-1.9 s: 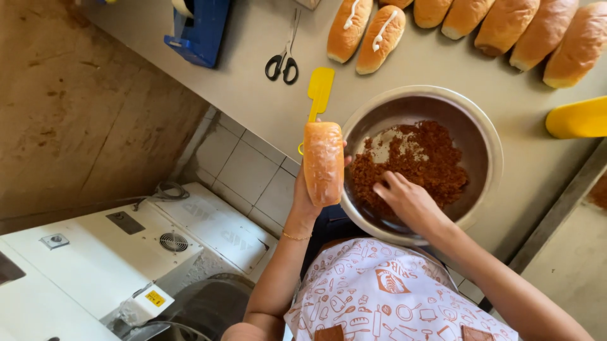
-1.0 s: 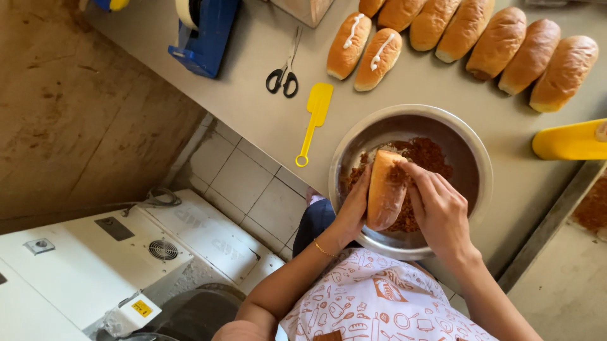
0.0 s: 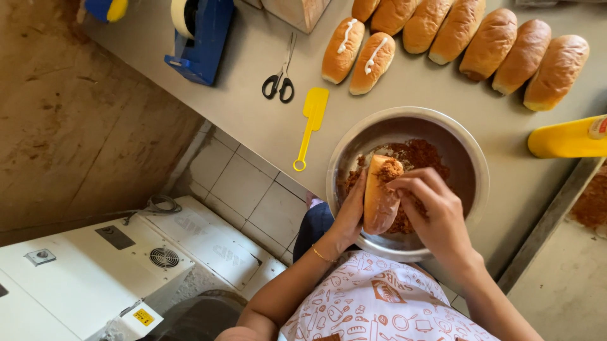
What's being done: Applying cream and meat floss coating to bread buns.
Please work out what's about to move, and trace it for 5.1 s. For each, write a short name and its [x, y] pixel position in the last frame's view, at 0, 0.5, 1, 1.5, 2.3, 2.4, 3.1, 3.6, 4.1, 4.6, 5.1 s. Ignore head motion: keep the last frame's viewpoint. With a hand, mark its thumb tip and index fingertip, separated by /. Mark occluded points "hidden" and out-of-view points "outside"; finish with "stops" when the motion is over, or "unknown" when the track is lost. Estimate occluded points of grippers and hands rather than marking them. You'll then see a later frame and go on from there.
left hand: [366, 176]/[377, 166] [368, 178]/[381, 169] [367, 177]/[377, 168] [367, 178]/[378, 169] [368, 177]/[379, 170] [368, 176]/[380, 170] [356, 165]/[374, 167] [358, 162]/[376, 163] [364, 166]/[376, 160] [360, 168]/[365, 157] [360, 162]/[378, 159]
right hand: [398, 192]/[390, 185] [396, 177]/[389, 173] [392, 187]/[387, 179] [394, 177]/[392, 170] [383, 173]/[396, 142] [380, 175]/[393, 137] [391, 215]/[395, 187] [403, 201]/[401, 190] [398, 188]/[391, 181] [391, 196]/[388, 186] [401, 182]/[390, 177]

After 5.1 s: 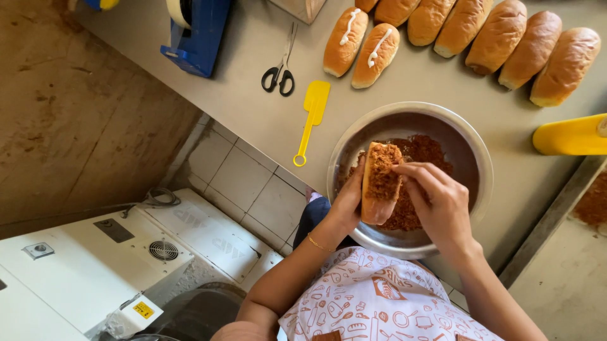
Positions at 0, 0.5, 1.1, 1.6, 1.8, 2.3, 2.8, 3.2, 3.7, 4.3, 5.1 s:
bread bun with floss topping: [381, 183] [380, 182] [379, 179] [383, 185] [382, 186] [385, 193] [384, 193] [379, 186] [378, 173] [383, 170] [378, 168]
left hand: [362, 158]/[379, 156] [360, 157]/[379, 158] [359, 157]/[370, 153] [363, 162]/[369, 155] [363, 165]/[369, 158] [369, 170]/[381, 162] [373, 172]/[384, 162] [363, 162]/[379, 161] [359, 151]/[376, 154] [362, 150]/[380, 153] [358, 148]/[375, 150]
right hand: [403, 179]/[392, 175] [396, 181]/[387, 175] [383, 194]/[378, 190] [374, 194]/[400, 157] [378, 186]/[409, 146] [397, 167]/[417, 141] [383, 171]/[404, 131] [407, 185]/[417, 166] [416, 213]/[411, 201] [398, 185]/[392, 173] [400, 207]/[404, 182]

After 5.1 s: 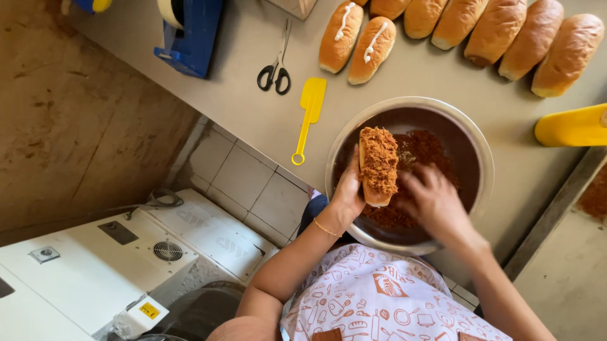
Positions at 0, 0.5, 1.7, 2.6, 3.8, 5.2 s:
right hand: [401, 204]/[404, 179] [407, 204]/[408, 193] [400, 188]/[399, 183] [389, 194]/[376, 183] [397, 190]/[388, 182] [387, 186]/[425, 140]

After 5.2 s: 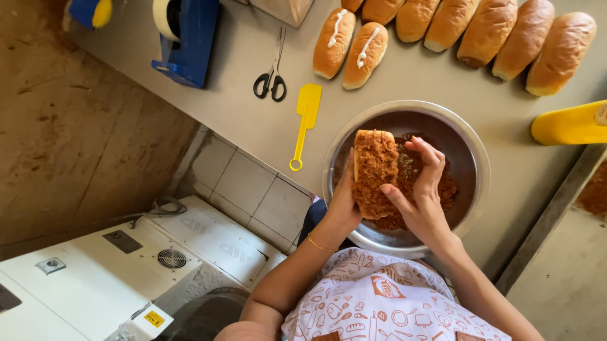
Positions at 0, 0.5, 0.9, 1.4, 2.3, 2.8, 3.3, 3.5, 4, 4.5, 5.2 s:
bread bun with floss topping: [376, 173] [378, 180] [384, 185] [390, 191] [384, 179] [381, 175] [383, 169] [382, 171] [385, 165] [386, 166] [389, 171]
left hand: [352, 149]/[374, 150] [358, 157]/[376, 155] [363, 161]/[373, 154] [379, 166]/[389, 157] [386, 143]/[388, 144] [377, 139]/[393, 153] [373, 135]/[392, 151] [372, 134]/[392, 150] [369, 133]/[392, 150] [369, 134]/[394, 152] [372, 140]/[397, 156]
right hand: [380, 186]/[416, 140] [393, 170]/[419, 128] [405, 157]/[423, 118] [389, 160]/[400, 104] [371, 192]/[374, 125] [363, 192]/[370, 122] [367, 189]/[385, 121] [365, 194]/[385, 128] [383, 194]/[421, 132] [388, 187]/[434, 133] [389, 189]/[437, 135]

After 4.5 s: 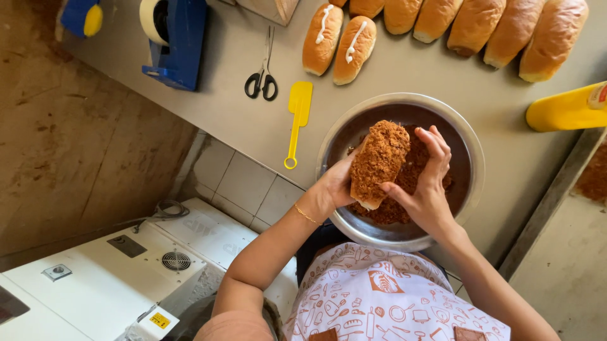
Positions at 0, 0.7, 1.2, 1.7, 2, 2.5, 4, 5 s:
bread bun with floss topping: [379, 164] [382, 169] [380, 183] [383, 187] [387, 175] [390, 159] [383, 158] [383, 171]
left hand: [361, 132]/[387, 149] [363, 138]/[390, 153] [370, 160]/[380, 154] [372, 161]/[382, 153] [366, 151]/[380, 144] [362, 129]/[366, 120] [367, 158]/[351, 130] [357, 146]/[359, 132]
right hand: [379, 185]/[422, 129] [380, 188]/[425, 131] [396, 173]/[431, 127] [388, 176]/[424, 123] [422, 184]/[451, 143] [381, 206]/[445, 170] [388, 201]/[442, 167] [390, 211]/[442, 179]

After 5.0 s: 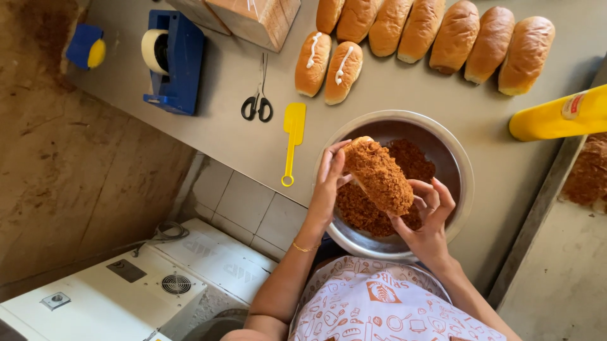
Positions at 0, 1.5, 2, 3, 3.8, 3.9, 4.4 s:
bread bun with floss topping: [378, 176] outside outside outside hidden hidden hidden
bread bun with cream stripe: [342, 73] [342, 73] [342, 73] [342, 73] [342, 73] [342, 73] [355, 46]
left hand: [350, 152]/[353, 139] outside outside outside [416, 189]/[410, 141] [392, 194]/[380, 143] [261, 171]/[251, 145]
right hand: [388, 215]/[437, 181] [606, 334]/outside outside outside [430, 202]/[430, 189] [404, 198]/[407, 189] [334, 79]/[378, 32]

